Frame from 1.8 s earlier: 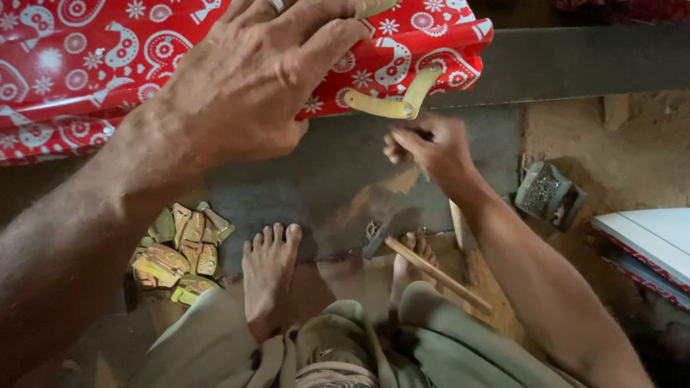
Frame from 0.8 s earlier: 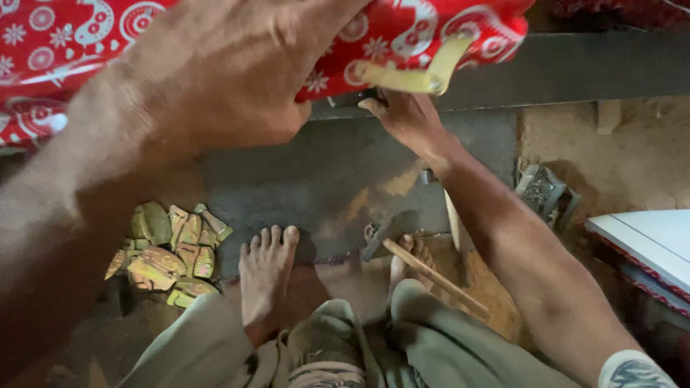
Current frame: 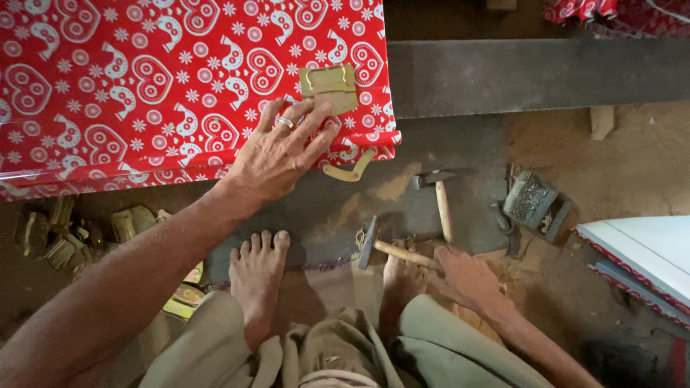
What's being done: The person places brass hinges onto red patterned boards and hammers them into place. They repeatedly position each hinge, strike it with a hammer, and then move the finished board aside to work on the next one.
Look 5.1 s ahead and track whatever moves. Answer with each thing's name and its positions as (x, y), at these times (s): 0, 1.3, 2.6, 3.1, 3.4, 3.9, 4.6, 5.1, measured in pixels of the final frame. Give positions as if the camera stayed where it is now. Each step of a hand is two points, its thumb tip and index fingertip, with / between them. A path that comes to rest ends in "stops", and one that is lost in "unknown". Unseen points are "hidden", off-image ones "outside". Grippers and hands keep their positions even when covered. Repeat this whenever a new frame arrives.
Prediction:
wooden-handled hammer with tapered head: (410, 257) (428, 116) (405, 124) (464, 122) (465, 82) (625, 67) outside (501, 134)
left hand: (312, 155)/(333, 122) (345, 99)/(362, 95) (336, 104)/(356, 96) (338, 102)/(347, 97) (331, 102)/(349, 93) (337, 102)/(348, 92) (310, 105)/(301, 65) (319, 107)/(314, 83)
right hand: (428, 277)/(439, 261) (438, 155)/(450, 156) (423, 158)/(439, 158) (441, 166)/(444, 168) (457, 143)/(464, 150) (500, 148)/(498, 154) outside (471, 168)/(478, 186)

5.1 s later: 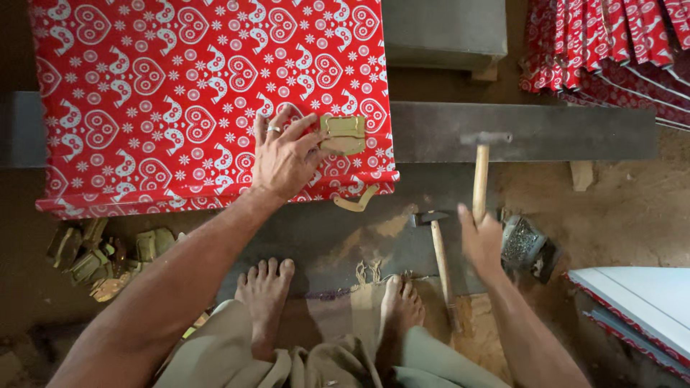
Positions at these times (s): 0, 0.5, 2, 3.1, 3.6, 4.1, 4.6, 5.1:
red patterned board: (213, 92) (213, 92) (233, 101) (225, 134) stops
wooden-handled hammer with tapered head: (481, 183) (392, 287) (376, 289) (381, 212) (370, 175) (362, 179) (366, 168) (389, 185)
brass hinge plate: (343, 135) (343, 135) (386, 81) (353, 138) stops
left hand: (326, 155)/(323, 136) (325, 155)/(324, 138) (287, 157)/(314, 117) (342, 205)/(330, 135) (347, 201)/(337, 136) stops
right hand: (460, 213)/(468, 230) (423, 282)/(418, 278) (359, 142)/(361, 121) (410, 242)/(415, 243) (395, 197)/(405, 196) (393, 198)/(406, 199) (391, 194)/(403, 191) (403, 200)/(402, 212)

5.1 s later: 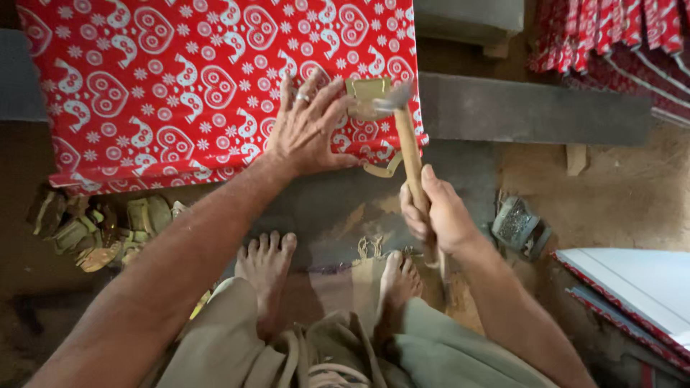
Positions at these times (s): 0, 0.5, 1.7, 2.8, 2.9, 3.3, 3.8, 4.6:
red patterned board: (229, 73) (229, 73) (229, 73) (255, 62) (262, 42) (250, 23) (220, 85) (219, 79)
wooden-handled hammer with tapered head: (410, 153) (395, 140) (394, 239) (392, 277) (392, 277) (392, 277) (384, 272) (433, 191)
brass hinge plate: (369, 98) (369, 98) (369, 98) (391, 69) (403, 41) (421, 14) (350, 131) (358, 131)
left hand: (355, 167)/(348, 97) (358, 167)/(344, 88) (363, 152)/(347, 81) (344, 142)/(389, 98) (340, 134)/(395, 71) (341, 120)/(419, 36) (317, 190)/(357, 161) (361, 190)/(352, 126)
right hand: (414, 172)/(411, 186) (403, 160)/(408, 159) (394, 261)/(402, 269) (399, 202)/(398, 205) (393, 174)/(397, 181) (355, 109)/(370, 81) (407, 293)/(411, 283) (442, 224)/(443, 225)

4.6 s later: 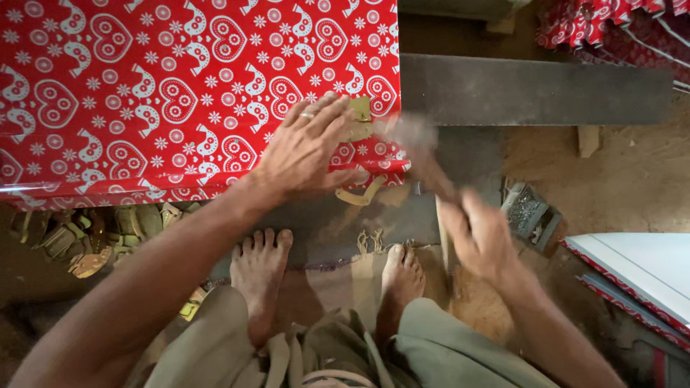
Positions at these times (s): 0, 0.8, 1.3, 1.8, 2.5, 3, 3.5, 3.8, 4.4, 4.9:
red patterned board: (194, 84) (194, 84) (194, 84) (194, 84) (194, 84) (194, 84) (194, 84) (194, 84) (194, 84) (203, 56)
wooden-handled hammer with tapered head: (434, 178) (424, 118) (432, 126) (400, 133) (437, 117) (444, 99) (432, 115) (412, 141) (377, 270) (388, 276)
brass hinge plate: (353, 119) (353, 119) (353, 119) (353, 119) (353, 119) (353, 119) (353, 119) (353, 119) (353, 119) (410, 40)
left hand: (358, 180)/(345, 111) (361, 172)/(344, 110) (360, 172)/(344, 109) (361, 167)/(345, 105) (359, 169)/(337, 101) (359, 168)/(340, 102) (360, 167)/(338, 98) (359, 170)/(337, 100) (303, 197)/(328, 139) (339, 139)/(395, 79)
right hand: (445, 212)/(447, 212) (429, 160)/(438, 164) (429, 162)/(432, 167) (410, 163)/(428, 172) (456, 150)/(433, 172) (447, 145)/(456, 150) (433, 160)/(443, 165) (416, 174)/(422, 175) (415, 267)/(406, 265) (388, 214)/(392, 217)

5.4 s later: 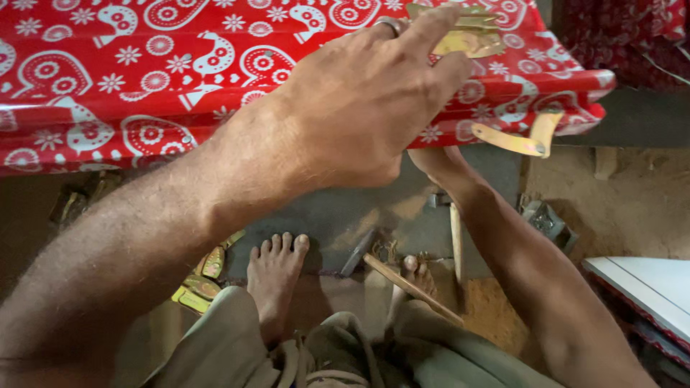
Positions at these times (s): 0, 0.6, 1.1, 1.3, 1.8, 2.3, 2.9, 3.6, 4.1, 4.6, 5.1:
red patterned board: (248, 54) (248, 101) (262, 118) stops
wooden-handled hammer with tapered head: (402, 283) (402, 283) (400, 270) (401, 277) (418, 160) (430, 147) (413, 154) (462, 133) (503, 111) (564, 98) outside
brass hinge plate: (458, 30) (440, 77) (393, 131) stops
left hand: (384, 128)/(446, 61) (380, 158)/(421, 111) (368, 189)/(378, 165) (368, 188)/(380, 166) (374, 188)/(384, 165) (368, 189)/(379, 168) (372, 188)/(383, 163) (372, 183)/(383, 159) (372, 182)/(384, 158) (374, 180)/(387, 156) (381, 205)/(401, 149)
right hand: (388, 109)/(395, 83) (398, 156)/(405, 142) (423, 292)/(429, 276) (423, 288)/(424, 283) (436, 186)/(442, 180) (440, 182)/(444, 178) (430, 184)/(442, 180) (483, 173)/(460, 192) (489, 175)/(489, 176) (502, 172)/(490, 186) outside/(660, 128)

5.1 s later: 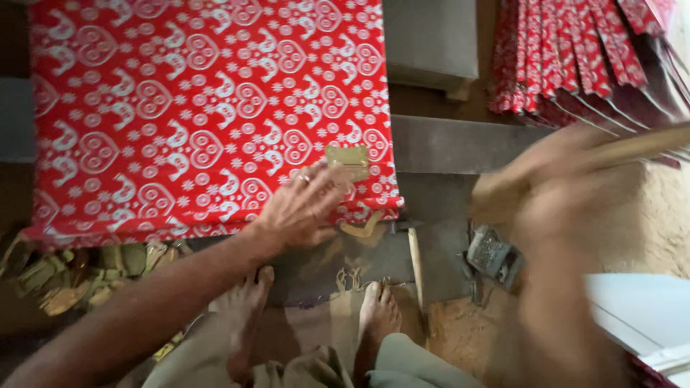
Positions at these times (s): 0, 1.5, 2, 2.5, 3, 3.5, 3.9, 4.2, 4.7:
red patterned board: (210, 108) (283, 94) (326, 83) (323, 102) stops
wooden-handled hammer with tapered head: (625, 149) (359, 313) stops
brass hinge plate: (348, 163) (434, 85) (462, 85) (424, 116) stops
brass hinge plate: hidden hidden hidden hidden hidden (87, 134) (220, 128) (227, 138) (226, 135)
left hand: (331, 232)/(345, 182) (204, 171)/(204, 141) (249, 148)/(260, 117) (70, 257)/(39, 235) (249, 290)/(246, 278) (228, 239)/(228, 217) (218, 138)/(219, 110) (214, 164)/(215, 129) (158, 82)/(147, 70)
right hand: (551, 152)/(532, 161) (371, 221)/(380, 210) (273, 159)/(269, 138) (429, 264)/(437, 261) (484, 267)/(482, 264) (473, 258)/(472, 250) (504, 255)/(500, 252) (513, 260)/(513, 256) (472, 249)/(471, 250)

